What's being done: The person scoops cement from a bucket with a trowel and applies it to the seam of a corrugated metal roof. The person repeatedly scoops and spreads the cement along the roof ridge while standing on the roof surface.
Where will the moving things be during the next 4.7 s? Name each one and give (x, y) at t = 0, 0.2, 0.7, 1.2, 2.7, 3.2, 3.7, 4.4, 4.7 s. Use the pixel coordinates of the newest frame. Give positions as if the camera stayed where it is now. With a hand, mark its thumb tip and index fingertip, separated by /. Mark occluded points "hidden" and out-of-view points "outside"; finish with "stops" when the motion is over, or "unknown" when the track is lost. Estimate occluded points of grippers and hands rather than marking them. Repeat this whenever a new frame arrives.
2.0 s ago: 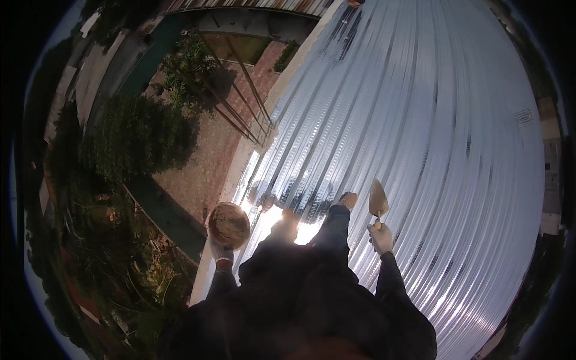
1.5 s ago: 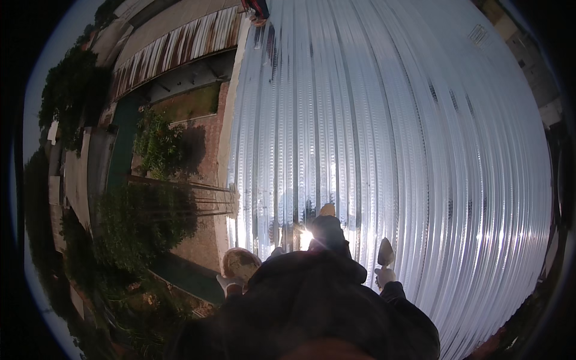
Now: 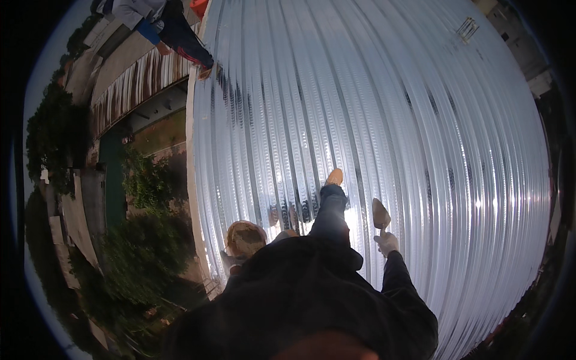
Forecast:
orange cement bucket: (246, 239) (252, 227) (274, 190) (271, 141) (247, 79) (219, 65) (224, 50) (212, 30) (204, 27)
metal trowel with wooden handle: (381, 219) (389, 205) (400, 134) (378, 81) (283, 5) (277, 2) outside outside outside
left hand: (219, 248)/(230, 244) (227, 233)/(237, 230) (246, 194)/(257, 192) (247, 149)/(257, 149) (233, 88)/(241, 91) (204, 70)/(211, 74) (211, 54)/(220, 54) (195, 35)/(204, 37) (191, 29)/(199, 32)
right hand: (376, 237)/(380, 240) (382, 220)/(385, 225) (398, 150)/(404, 156) (380, 92)/(387, 98) (289, 7)/(294, 7) (281, 2)/(288, 4) outside outside outside

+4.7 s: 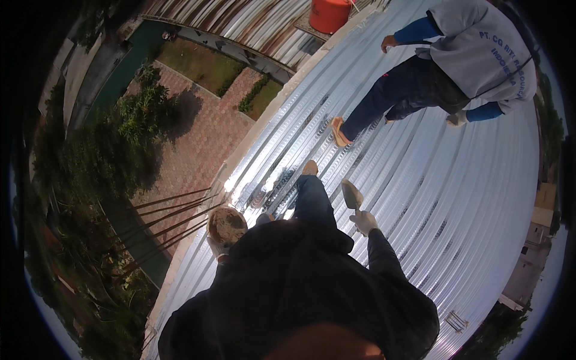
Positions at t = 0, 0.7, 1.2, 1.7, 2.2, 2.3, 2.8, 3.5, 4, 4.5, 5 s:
orange cement bucket: (227, 227) (275, 175) (294, 149) (308, 101) (309, 98) (309, 103) (312, 98) (312, 90) stops
metal trowel with wooden handle: (353, 198) (398, 148) (401, 102) (389, 75) (322, 75) (314, 80) (305, 80) (318, 91) (321, 92) (322, 93) (319, 87)
left hand: (203, 228)/(218, 223) (250, 185)/(259, 183) (276, 149)/(281, 147) (298, 103)/(300, 109) (297, 107)/(303, 111) (298, 113)/(301, 118) (297, 106)/(298, 108) (297, 94)/(296, 95) (305, 90)/(306, 95) (304, 96)/(302, 88) (299, 94)/(297, 95)
right hand: (351, 216)/(357, 222) (397, 163)/(400, 172) (405, 112)/(409, 121) (403, 83)/(402, 82) (341, 71)/(339, 69) (332, 74)/(329, 72) (325, 73)/(320, 71) (334, 87)/(332, 85) (332, 86)/(332, 85) (334, 88)/(332, 87) (329, 79)/(326, 77)

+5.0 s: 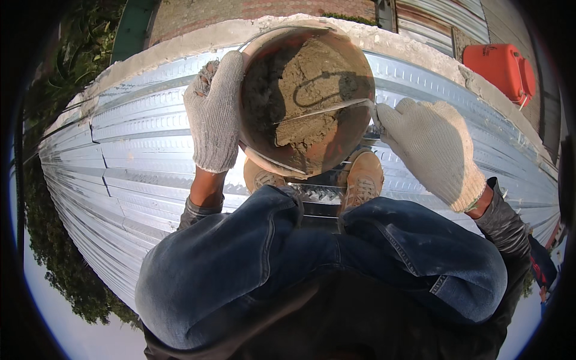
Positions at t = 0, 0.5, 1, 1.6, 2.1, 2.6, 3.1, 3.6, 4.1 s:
orange cement bucket: (306, 102) (317, 105) (316, 103) (242, 111) (220, 117) (210, 112) (266, 63) (260, 65) (225, 111)
metal trowel with wooden handle: (333, 108) (340, 130) (330, 138) (341, 94) (337, 11) (341, 43) (341, 86) (334, 82) (363, 63)
left hand: (234, 65)/(239, 60) (257, 78)/(258, 67) (258, 73)/(254, 60) (164, 99)/(178, 94) (153, 108)/(168, 106) (157, 101)/(172, 97) (227, 41)/(237, 47) (219, 43)/(229, 51) (162, 81)/(171, 86)
right hand: (385, 134)/(389, 116) (383, 163)/(396, 150) (367, 169)/(379, 155) (404, 151)/(397, 120) (365, 41)/(378, 36) (354, 93)/(361, 83) (350, 124)/(358, 120) (351, 119)/(357, 116) (363, 104)/(368, 107)

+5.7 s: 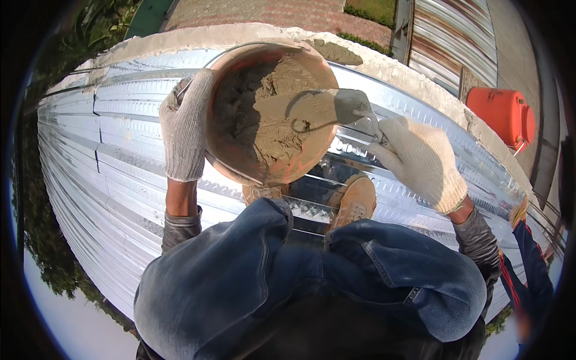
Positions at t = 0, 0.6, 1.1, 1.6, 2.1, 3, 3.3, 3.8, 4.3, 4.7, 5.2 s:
orange cement bucket: (272, 112) (291, 106) (242, 109) (240, 110) (237, 126) (227, 120) (232, 118) (204, 109) (262, 88) (258, 88) (251, 89)
metal trowel with wooden handle: (324, 109) (296, 145) (352, 46) (369, 42) (323, 49) (338, 57) (380, 74) (442, 243) (423, 247) (534, 106) (484, 34)
left hand: (201, 81)/(209, 77) (232, 61)/(234, 67) (174, 89)/(184, 89) (175, 91)/(184, 89) (172, 131)/(180, 126) (165, 127)/(175, 120) (165, 122)/(177, 117) (179, 69)/(187, 72) (275, 52)/(270, 56) (294, 50)/(287, 52) (295, 59)/(287, 61)
right hand: (375, 147)/(385, 131) (338, 172)/(353, 161) (392, 103)/(401, 89) (377, 83)/(383, 80) (326, 72)/(318, 79) (355, 90)/(356, 84) (381, 103)/(387, 114) (422, 246)/(414, 247) (396, 256)/(391, 257) (499, 161)/(503, 159) (476, 115)/(480, 123)

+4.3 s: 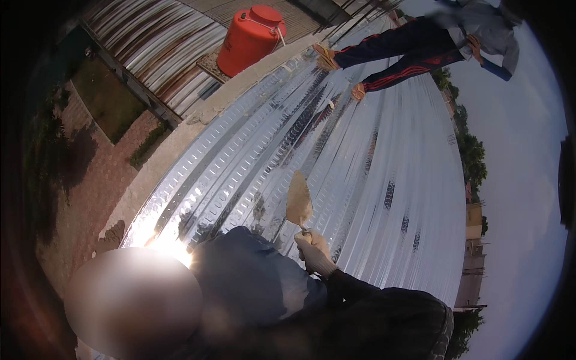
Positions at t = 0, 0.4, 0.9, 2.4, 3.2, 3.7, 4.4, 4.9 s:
orange cement bucket: (131, 310) (129, 315) (128, 321) (148, 328) (171, 337) (180, 345) outside (165, 349)
metal trowel with wooden handle: (299, 204) (114, 125) (67, 204) (75, 281) (112, 236) (134, 209) (128, 234) (129, 231)
left hand: (106, 294)/(109, 292) (105, 286)/(108, 283) (110, 291)/(113, 288) (136, 356)/outside outside outside outside outside
right hand: (299, 237)/(300, 240) (157, 193)/(168, 167) (119, 227)/(133, 205) (106, 296)/(101, 270) (115, 216)/(114, 208) (141, 183)/(142, 181) (156, 226)/(165, 217) (154, 230)/(163, 219)

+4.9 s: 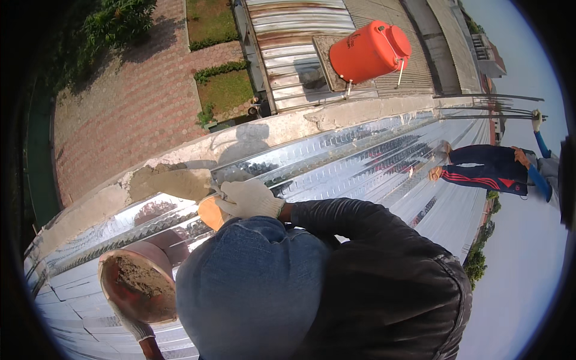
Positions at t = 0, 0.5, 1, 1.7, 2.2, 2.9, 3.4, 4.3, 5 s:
orange cement bucket: (139, 284) (141, 275) (139, 272) (139, 270) (137, 276) (142, 268) (141, 269) (139, 273) (141, 267)
metal trowel with wooden handle: (189, 184) (161, 233) (163, 255) (134, 231) (148, 258) (168, 247) (158, 244) (173, 247) (172, 194)
left hand: (113, 294)/(115, 289) (103, 279)/(114, 278) (99, 278)/(109, 275) (96, 275)/(105, 271) (99, 279)/(105, 270) (98, 267)/(108, 263) (98, 269)/(106, 266) (100, 269)/(106, 263) (101, 284)/(100, 279)
right hand: (219, 203)/(231, 196) (196, 224)/(197, 211) (185, 249)/(185, 235) (180, 225)/(173, 216) (178, 259)/(179, 237) (195, 249)/(198, 230) (179, 230)/(173, 213) (206, 245)/(201, 236) (219, 211)/(224, 194)

